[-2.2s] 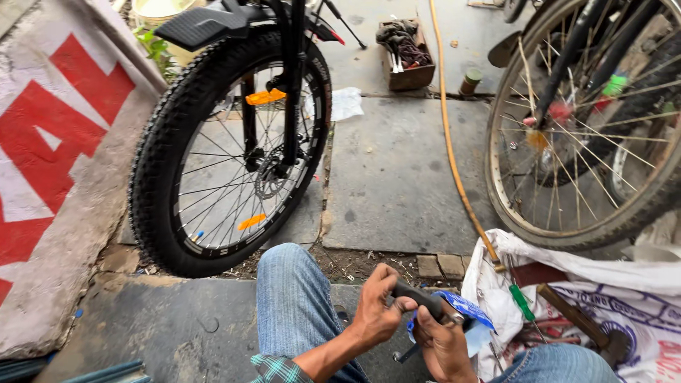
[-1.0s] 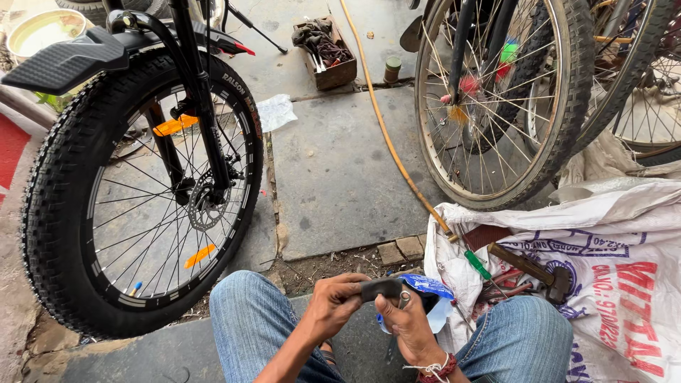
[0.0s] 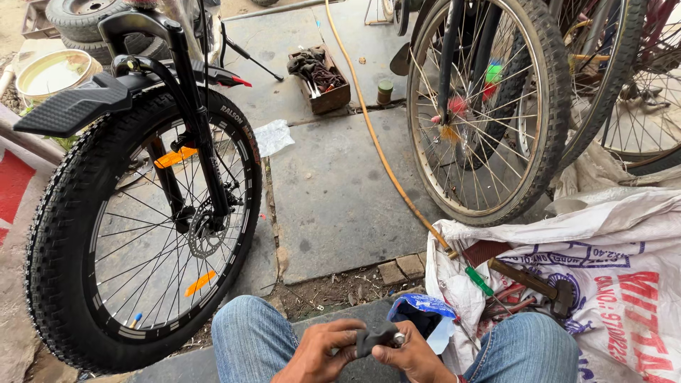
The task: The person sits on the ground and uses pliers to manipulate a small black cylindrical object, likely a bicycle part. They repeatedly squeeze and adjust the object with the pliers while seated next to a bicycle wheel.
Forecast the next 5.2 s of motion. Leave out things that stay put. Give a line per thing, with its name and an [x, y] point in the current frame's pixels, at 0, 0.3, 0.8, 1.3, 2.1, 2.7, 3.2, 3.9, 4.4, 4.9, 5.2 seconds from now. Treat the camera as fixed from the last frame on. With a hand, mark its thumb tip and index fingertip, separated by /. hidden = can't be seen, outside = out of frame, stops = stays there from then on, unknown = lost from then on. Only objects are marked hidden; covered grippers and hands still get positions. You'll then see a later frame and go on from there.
short black rubber tube piece: [375, 339] [373, 335] [373, 312] [397, 309] [392, 256] [367, 279] [364, 274] stops
small brass valve stem: hidden hidden hidden hidden [319, 262] [341, 271] [351, 277] [366, 293] stops
silver metal wrench: [399, 346] [404, 342] [409, 328] [413, 321] [406, 274] [379, 268] [418, 302] [413, 309] [407, 309] [402, 295] [400, 296]
left hand: [361, 354]/[363, 339] [354, 353]/[349, 347] [359, 332]/[359, 329] [339, 323]/[336, 321] [311, 260]/[313, 269] [335, 274]/[335, 273] [345, 280]/[347, 277] [363, 303]/[362, 292] [364, 298]/[366, 296] [360, 289]/[364, 296] [359, 286]/[364, 293]
right hand: [375, 351]/[371, 350] [380, 334]/[385, 346] [388, 313]/[385, 326] [420, 292]/[414, 303] [416, 277]/[410, 270] [384, 267]/[375, 255] [401, 286]/[388, 271] [391, 294]/[384, 288] [385, 300]/[379, 291] [379, 305]/[376, 293] [378, 306]/[375, 294]

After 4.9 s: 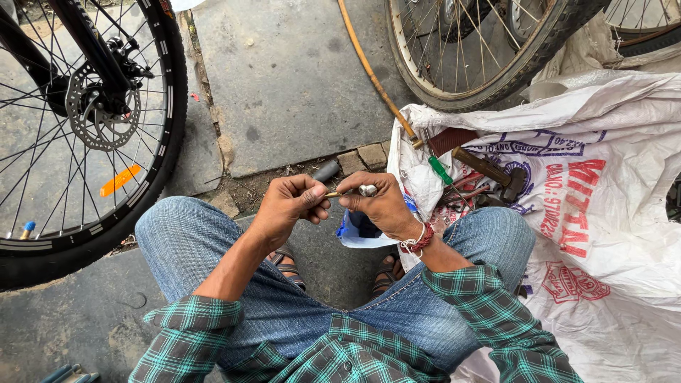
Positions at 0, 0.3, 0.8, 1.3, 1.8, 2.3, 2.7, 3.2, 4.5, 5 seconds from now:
small brass valve stem: [333, 195] [330, 195] [331, 190] [330, 194] [332, 191] [333, 196] [425, 174] [454, 184] hidden hidden
silver metal wrench: [367, 194] [364, 194] [370, 188] [374, 202] [374, 211] [371, 195] [463, 186] [471, 188] [473, 210] outside
black rubber tube piece with valve: hidden hidden hidden hidden hidden hidden hidden hidden [365, 190] [319, 133]
left hand: [320, 187]/[324, 194] [318, 184]/[324, 192] [326, 197]/[324, 186] [325, 196]/[316, 180] [325, 196]/[316, 179] [329, 199]/[319, 183] [363, 229]/[355, 183] [372, 222]/[375, 222] [366, 195]/[367, 187] [318, 144]/[318, 131]
right hand: [341, 204]/[338, 192] [339, 205]/[336, 192] [351, 184]/[343, 186] [355, 179]/[349, 200] [356, 183]/[340, 194] [343, 193]/[341, 199] [431, 180]/[429, 183] [466, 183]/[468, 182] [472, 215]/[475, 208] outside

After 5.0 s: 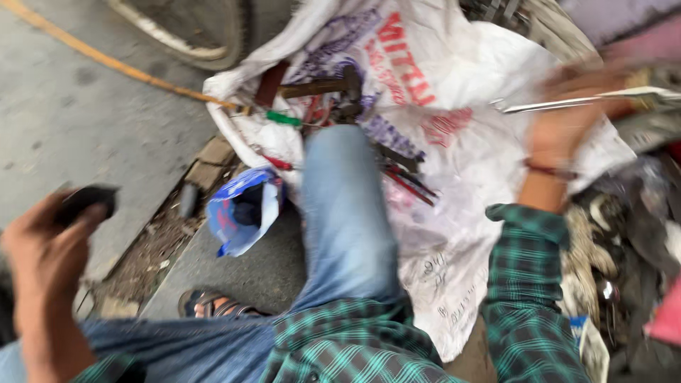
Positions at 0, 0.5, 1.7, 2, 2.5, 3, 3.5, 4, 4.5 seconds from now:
black rubber tube piece with valve: [87, 203] [58, 239] [69, 222] [71, 215] [93, 230] [114, 240] [129, 238] [138, 230] [145, 230]
metal pliers with pink handles: hidden [363, 159] [398, 76] [437, 25] [189, 238] [190, 246] [189, 243] [198, 237] [203, 236]
left hand: [96, 213]/[86, 202] [19, 224]/[46, 225] [90, 211]/[50, 196] [54, 211]/[54, 197] [56, 223]/[65, 211] [87, 225]/[99, 216] [110, 222]/[116, 215] [116, 217]/[121, 210] [127, 217]/[135, 209]
right hand: [579, 88]/[558, 83] [361, 171]/[365, 165] [426, 90]/[428, 89] [422, 62]/[413, 54] [252, 268]/[220, 263] [246, 280]/[213, 267] [242, 275]/[219, 273] [230, 262]/[218, 256] [235, 271]/[214, 259]

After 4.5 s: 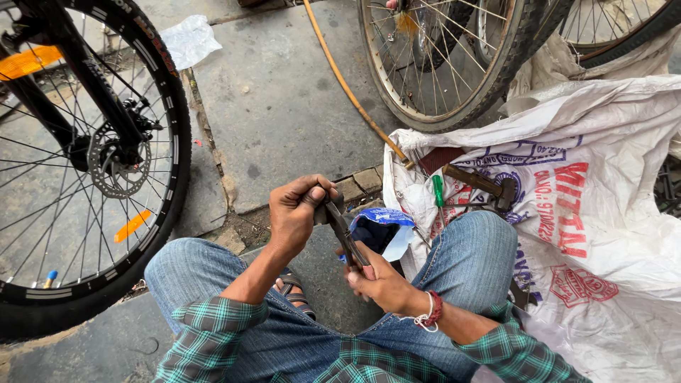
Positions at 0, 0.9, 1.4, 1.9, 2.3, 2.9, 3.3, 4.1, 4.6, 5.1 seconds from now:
black rubber tube piece with valve: [323, 204] [322, 217] [318, 207] [317, 212] [318, 210] [311, 216] [311, 220] [316, 209] [299, 246] [293, 273]
metal pliers with pink handles: [345, 235] [342, 245] [339, 237] [335, 242] [332, 244] [334, 244] [332, 243] [332, 263] [330, 262] [330, 282]
left hand: [321, 188]/[330, 187] [294, 190]/[325, 201] [306, 189]/[320, 189] [307, 191]/[315, 196] [301, 192]/[312, 196] [301, 194]/[308, 193] [292, 198]/[311, 206] [339, 219]/[320, 209] [337, 226]/[318, 242] [315, 225]/[326, 282]
right hand: [347, 278]/[337, 256] [359, 263]/[351, 242] [347, 280]/[335, 252] [347, 272]/[334, 262] [341, 276]/[328, 256] [342, 274]/[332, 243] [342, 272]/[336, 257] [350, 283]/[340, 266] [351, 292]/[348, 282] [347, 306]/[336, 288]

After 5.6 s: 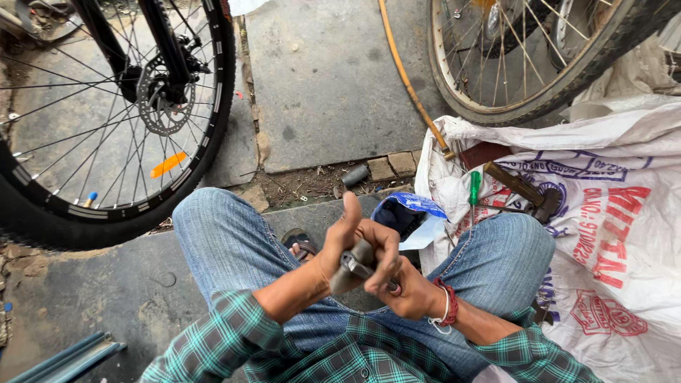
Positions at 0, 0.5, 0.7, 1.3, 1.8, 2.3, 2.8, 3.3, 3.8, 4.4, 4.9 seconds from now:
black rubber tube piece with valve: [352, 267] [350, 225] [353, 221] [317, 197] [313, 194] [329, 200] [341, 201] [347, 208] [339, 213] [347, 215] [332, 201]
metal pliers with pink handles: [368, 276] [376, 251] [379, 254] [372, 251] [365, 235] [363, 235] [361, 235] [365, 241] [363, 244] [367, 245] [356, 236]
left hand: [343, 195]/[380, 274] [328, 221]/[354, 208] [336, 228]/[365, 206] [316, 189]/[331, 195] [335, 197]/[324, 184] [337, 221]/[334, 185] [351, 219]/[335, 190] [344, 215]/[348, 194] [348, 236]/[342, 195] [359, 233]/[351, 197] [359, 217]/[337, 180]
right hand: [370, 292]/[361, 275] [391, 299]/[374, 293] [400, 300]/[369, 300] [403, 295]/[356, 280] [374, 272]/[361, 257] [374, 273]/[361, 259] [373, 271]/[354, 248] [371, 274]/[365, 247] [371, 270]/[362, 243] [367, 272]/[365, 261] [360, 271]/[358, 256]

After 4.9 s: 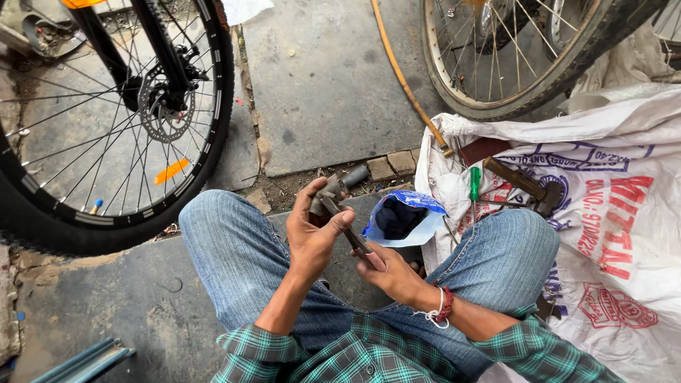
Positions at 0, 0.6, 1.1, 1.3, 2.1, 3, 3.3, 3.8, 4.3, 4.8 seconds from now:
black rubber tube piece with valve: [325, 200] [334, 188] [335, 204] [339, 213] [308, 264] [318, 209] [307, 244] [305, 215] [303, 186] [305, 188]
metal pliers with pink handles: [350, 234] [356, 234] [357, 231] [363, 239] [347, 266] [350, 232] [359, 241] [503, 125] [402, 162] [390, 148]
left hand: [351, 215]/[329, 180] [343, 195]/[324, 176] [311, 176]/[331, 183] [318, 177]/[335, 188] [315, 183]/[371, 221] [319, 206]/[296, 204] [325, 253]/[305, 248] [222, 213]/[239, 226] [306, 192]/[308, 165] [306, 181]/[308, 169]
right hand: [356, 269]/[354, 254] [366, 266]/[367, 255] [375, 257]/[373, 242] [379, 256]/[377, 237] [371, 280]/[369, 263] [371, 257]/[375, 235] [396, 239]/[399, 223] [507, 158]/[517, 143] [424, 176]/[419, 154] [419, 165]/[415, 131]

